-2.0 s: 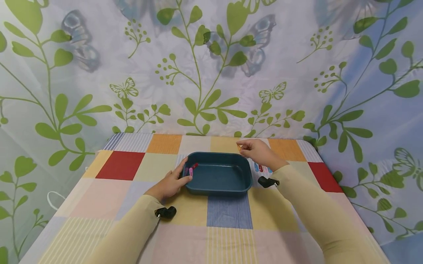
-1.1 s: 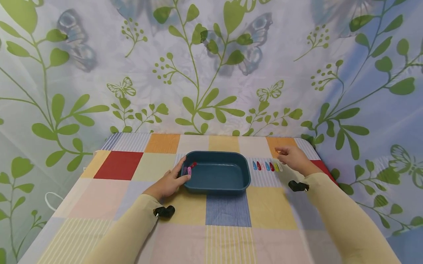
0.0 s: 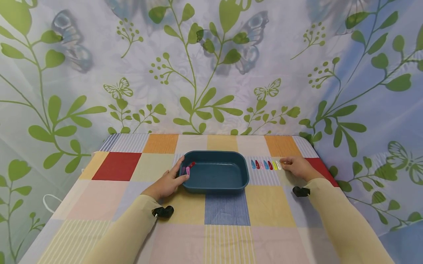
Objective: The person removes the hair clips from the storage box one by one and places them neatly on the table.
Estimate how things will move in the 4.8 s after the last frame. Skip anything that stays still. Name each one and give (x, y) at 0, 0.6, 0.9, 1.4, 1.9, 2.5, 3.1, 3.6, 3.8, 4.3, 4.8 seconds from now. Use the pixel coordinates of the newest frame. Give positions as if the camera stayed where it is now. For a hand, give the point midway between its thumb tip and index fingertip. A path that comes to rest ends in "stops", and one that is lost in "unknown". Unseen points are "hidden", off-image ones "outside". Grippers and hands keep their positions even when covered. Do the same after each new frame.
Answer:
right hand: (286, 165) (286, 165) (286, 166) (286, 166) (286, 166) (286, 166) (287, 165) (279, 150) (259, 147) (215, 154) (195, 164)

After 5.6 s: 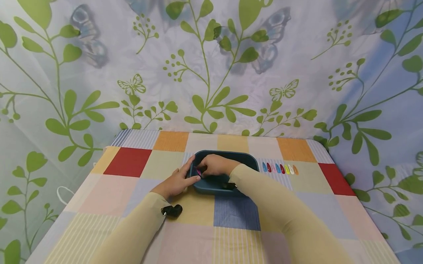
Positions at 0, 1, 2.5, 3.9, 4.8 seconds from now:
pink hair clip: (199, 173) hidden hidden (204, 175) (212, 164)

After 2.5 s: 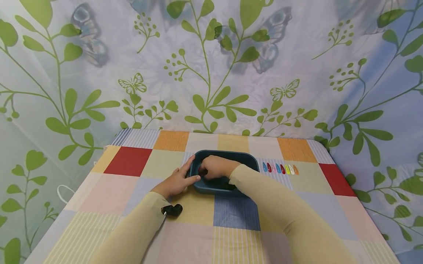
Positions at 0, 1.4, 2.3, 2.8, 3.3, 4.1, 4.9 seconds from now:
pink hair clip: hidden (204, 175) (212, 164) (217, 158) (238, 149) (297, 153) (303, 165)
right hand: (205, 178) (206, 177) (207, 169) (217, 155) (238, 148) (298, 154) (306, 167)

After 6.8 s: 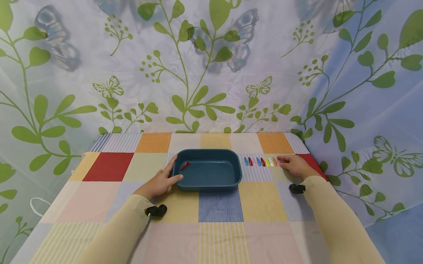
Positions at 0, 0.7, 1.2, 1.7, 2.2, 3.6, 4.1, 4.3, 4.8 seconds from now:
right hand: (283, 162) (283, 162) (283, 162) (275, 146) (242, 143) (199, 156) (191, 161) (190, 163) (188, 168)

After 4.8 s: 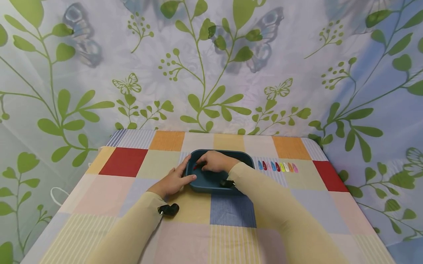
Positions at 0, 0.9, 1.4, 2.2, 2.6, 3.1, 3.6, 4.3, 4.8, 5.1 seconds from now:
red hair clip: hidden hidden hidden hidden hidden hidden (206, 156) (219, 148) (241, 142) (259, 143)
right hand: (201, 168) (201, 170) (200, 172) (202, 172) (200, 170) (202, 164) (206, 158) (220, 148) (243, 142) (262, 142)

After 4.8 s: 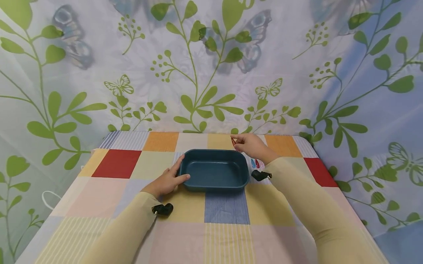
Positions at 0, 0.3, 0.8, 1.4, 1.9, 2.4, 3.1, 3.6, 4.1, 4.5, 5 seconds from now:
red hair clip: (233, 142) (251, 142) (278, 148) (292, 160) (291, 164) stops
right hand: (235, 141) (253, 141) (280, 146) (295, 160) (296, 165) stops

